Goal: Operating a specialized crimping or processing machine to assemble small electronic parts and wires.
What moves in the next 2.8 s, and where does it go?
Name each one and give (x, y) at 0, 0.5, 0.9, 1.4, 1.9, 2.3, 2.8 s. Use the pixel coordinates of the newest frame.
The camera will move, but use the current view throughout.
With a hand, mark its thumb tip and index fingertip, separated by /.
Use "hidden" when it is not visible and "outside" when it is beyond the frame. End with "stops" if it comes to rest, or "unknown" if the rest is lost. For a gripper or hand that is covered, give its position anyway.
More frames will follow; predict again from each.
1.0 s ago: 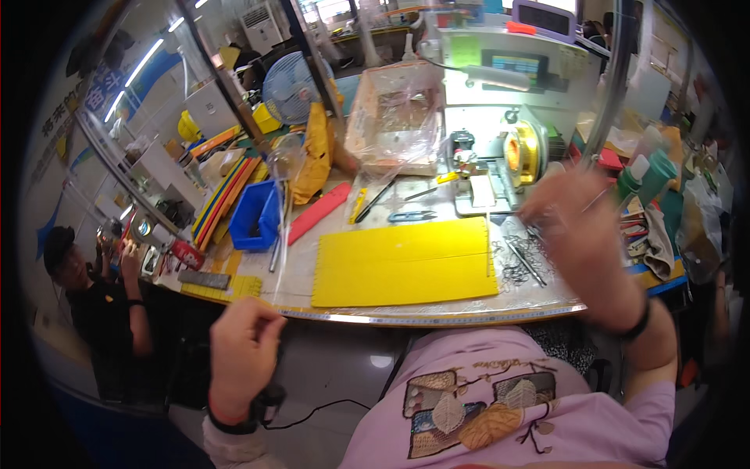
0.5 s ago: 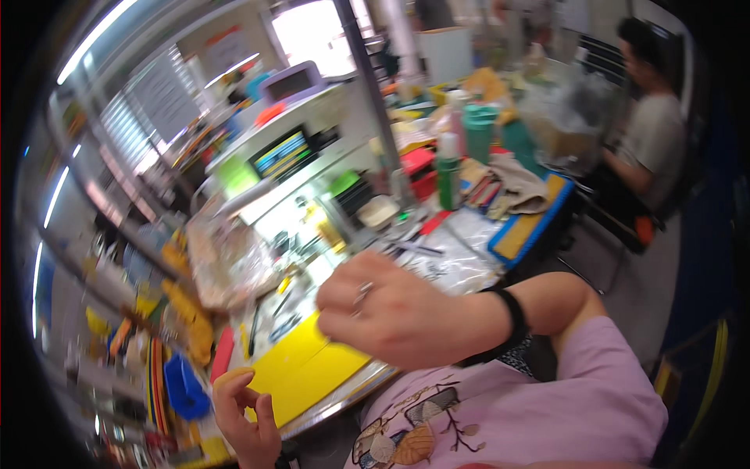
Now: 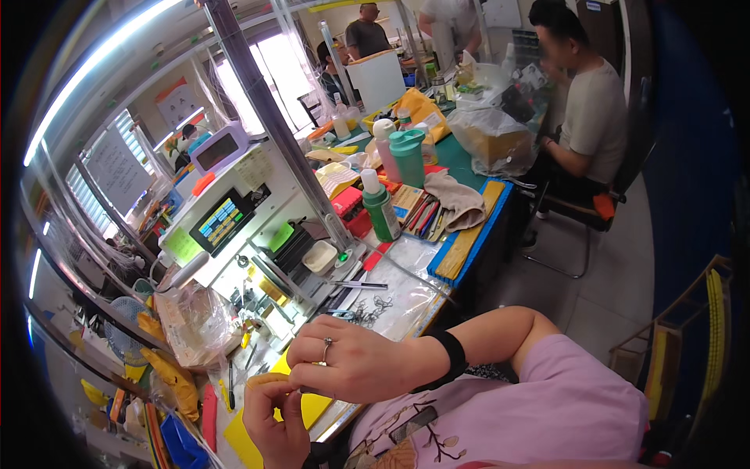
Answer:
thin dark wire: (300, 389) (293, 353) (286, 366) (282, 368) (231, 334) (201, 316) (197, 320)
left hand: (293, 391)/(290, 385) (281, 372)/(281, 368) (283, 372)/(286, 372) (275, 372)/(271, 358) (176, 336)/(172, 334) (115, 304)/(112, 305) (120, 313)/(118, 310)
right hand: (313, 386)/(304, 378) (312, 362)/(292, 336) (292, 364)/(283, 358) (288, 367)/(271, 353) (293, 323)/(280, 346) (300, 311)/(286, 330) (299, 331)/(286, 332)

